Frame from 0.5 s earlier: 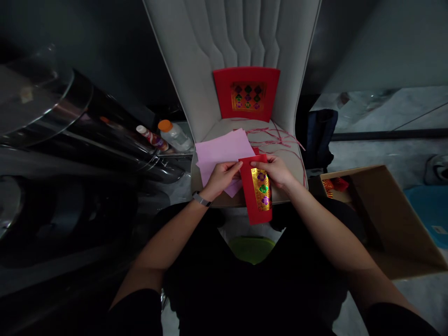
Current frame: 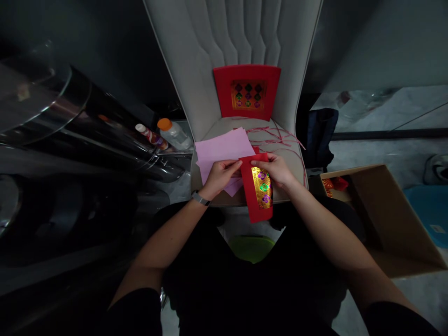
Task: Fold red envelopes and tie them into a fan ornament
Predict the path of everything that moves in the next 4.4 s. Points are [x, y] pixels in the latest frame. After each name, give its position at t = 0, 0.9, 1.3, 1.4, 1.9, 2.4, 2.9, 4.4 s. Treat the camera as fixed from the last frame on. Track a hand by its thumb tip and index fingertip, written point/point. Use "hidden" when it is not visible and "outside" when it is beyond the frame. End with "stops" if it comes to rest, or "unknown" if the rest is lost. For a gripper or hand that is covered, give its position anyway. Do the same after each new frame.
red envelope paper with gold foil: [258, 189] [253, 188] [251, 187] [252, 188] [253, 188] [254, 179] [250, 173] [241, 156]
left hand: [245, 162]/[246, 163] [242, 160]/[242, 162] [239, 157]/[239, 160] [240, 157]/[239, 161] [241, 159]/[240, 161] [234, 154]/[235, 156] [238, 157]/[237, 159] [231, 153]/[230, 155]
right hand: [251, 162]/[253, 160] [258, 153]/[257, 156] [257, 156]/[258, 158] [257, 157]/[259, 158] [259, 154]/[260, 153] [255, 159]/[257, 159] [254, 160]/[256, 162] [253, 164]/[255, 165]

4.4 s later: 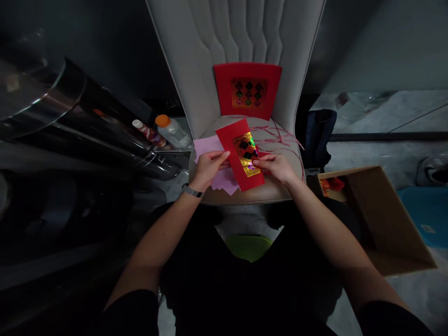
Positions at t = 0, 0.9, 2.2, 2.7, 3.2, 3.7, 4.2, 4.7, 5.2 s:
red envelope paper with gold foil: [241, 155] [235, 150] [288, 159] [260, 164] [263, 164] [263, 165] [267, 156] stops
red envelope paper with gold foil: hidden hidden hidden [232, 154] [227, 151] [228, 152] [231, 141] [245, 168] [225, 172]
stack of pink-backed paper sheets: [214, 159] [214, 159] [217, 151] [219, 151] [219, 155] stops
left hand: [230, 151]/[229, 154] [223, 146]/[222, 147] [233, 161]/[231, 141] [235, 161]/[238, 158] [233, 162]/[232, 165] [227, 156]/[226, 160] [198, 137]/[197, 135] [258, 192]/[265, 172] [234, 166]/[220, 147]
right hand: [252, 163]/[255, 164] [256, 173]/[261, 173] [311, 156]/[314, 153] [262, 159]/[268, 161] [265, 154]/[272, 153] [263, 155]/[269, 154] [261, 147]/[260, 152] [267, 150]/[245, 164] [245, 166]/[246, 161]

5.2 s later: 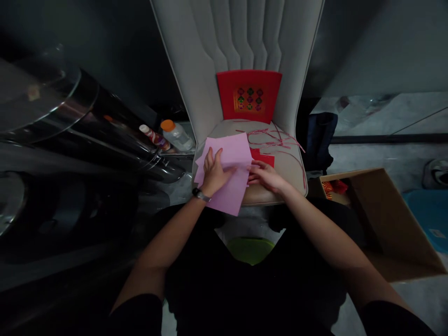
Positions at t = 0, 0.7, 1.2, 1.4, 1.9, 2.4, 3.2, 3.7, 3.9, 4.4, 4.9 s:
red envelope paper with gold foil: [227, 175] [251, 165] [245, 162] [241, 164] [255, 189] [259, 189] stops
left hand: [236, 168]/[223, 150] [235, 155]/[229, 147] [229, 153]/[231, 152] [232, 148]/[239, 150] [257, 172]/[258, 173] [249, 167]/[250, 169] stops
right hand: [247, 168]/[248, 163] [274, 154]/[273, 144] [260, 163]/[260, 158] [242, 187]/[240, 169] [256, 165]/[255, 162] [255, 173]/[255, 168] [255, 174]/[256, 168] [254, 174]/[255, 168] [255, 175]/[255, 169] [254, 175]/[254, 168] [261, 155]/[260, 158]

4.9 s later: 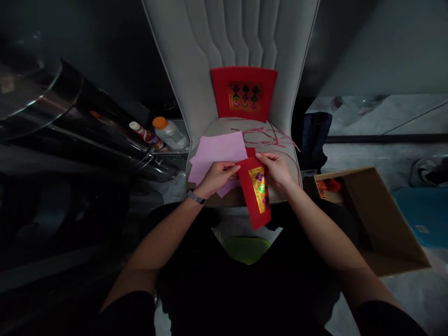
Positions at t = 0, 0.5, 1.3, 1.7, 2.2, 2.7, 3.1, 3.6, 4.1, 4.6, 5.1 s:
red envelope paper with gold foil: [255, 191] [249, 186] [248, 173] [248, 168] [244, 164] [239, 159] [232, 151] [243, 178] [287, 159] [272, 160] [237, 162]
stack of pink-backed paper sheets: [217, 155] [217, 155] [217, 155] [217, 155] [217, 155] [217, 155] [217, 155] [217, 155] [222, 159] [213, 155] [213, 141]
left hand: [243, 167]/[244, 168] [239, 162]/[239, 163] [240, 163]/[240, 162] [238, 159]/[237, 160] [233, 155]/[232, 157] [227, 152]/[227, 154] [219, 146]/[219, 149] [243, 162]/[243, 161] [249, 178]/[241, 158] [223, 158]/[222, 147] [208, 144]/[205, 133]
right hand: [256, 155]/[256, 158] [254, 161]/[255, 161] [254, 160]/[255, 160] [253, 162]/[255, 163] [252, 165]/[254, 166] unknown

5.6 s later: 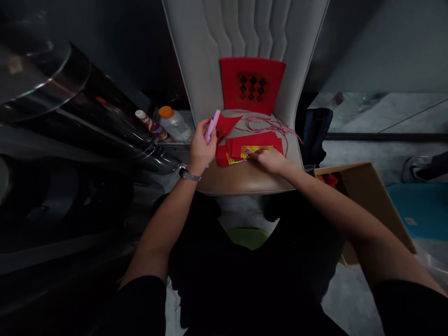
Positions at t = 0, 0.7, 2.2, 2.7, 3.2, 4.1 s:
red envelope paper with gold foil: [253, 147] [263, 148] [256, 142] [252, 144] [248, 146] [283, 131]
red envelope paper with gold foil: hidden hidden [216, 158] [207, 155] [208, 153] [236, 130]
stack of pink-backed paper sheets: [219, 126] [216, 145] [214, 159] [205, 156] [206, 155] [208, 146]
left hand: [214, 133]/[210, 120] [242, 168]/[248, 154] [257, 187]/[256, 170] [237, 168]/[226, 151] [233, 166]/[226, 151] [209, 113]/[216, 115]
right hand: [255, 161]/[249, 156] [266, 170]/[273, 152] [270, 138]/[273, 137] unknown

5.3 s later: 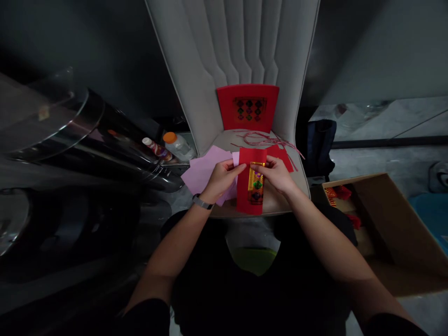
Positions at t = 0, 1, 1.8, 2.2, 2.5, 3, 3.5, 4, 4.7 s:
red envelope paper with gold foil: [251, 181] [259, 184] [261, 183] [262, 183] [262, 184] [261, 192] [260, 193] [257, 194] [254, 189]
right hand: [251, 167]/[252, 161] [253, 173]/[258, 165] [254, 171]/[258, 163] [255, 172]/[260, 163] [255, 171]/[260, 163] [260, 159]/[263, 156] [259, 158]/[261, 159] [260, 164]/[260, 163] [259, 172]/[260, 170]

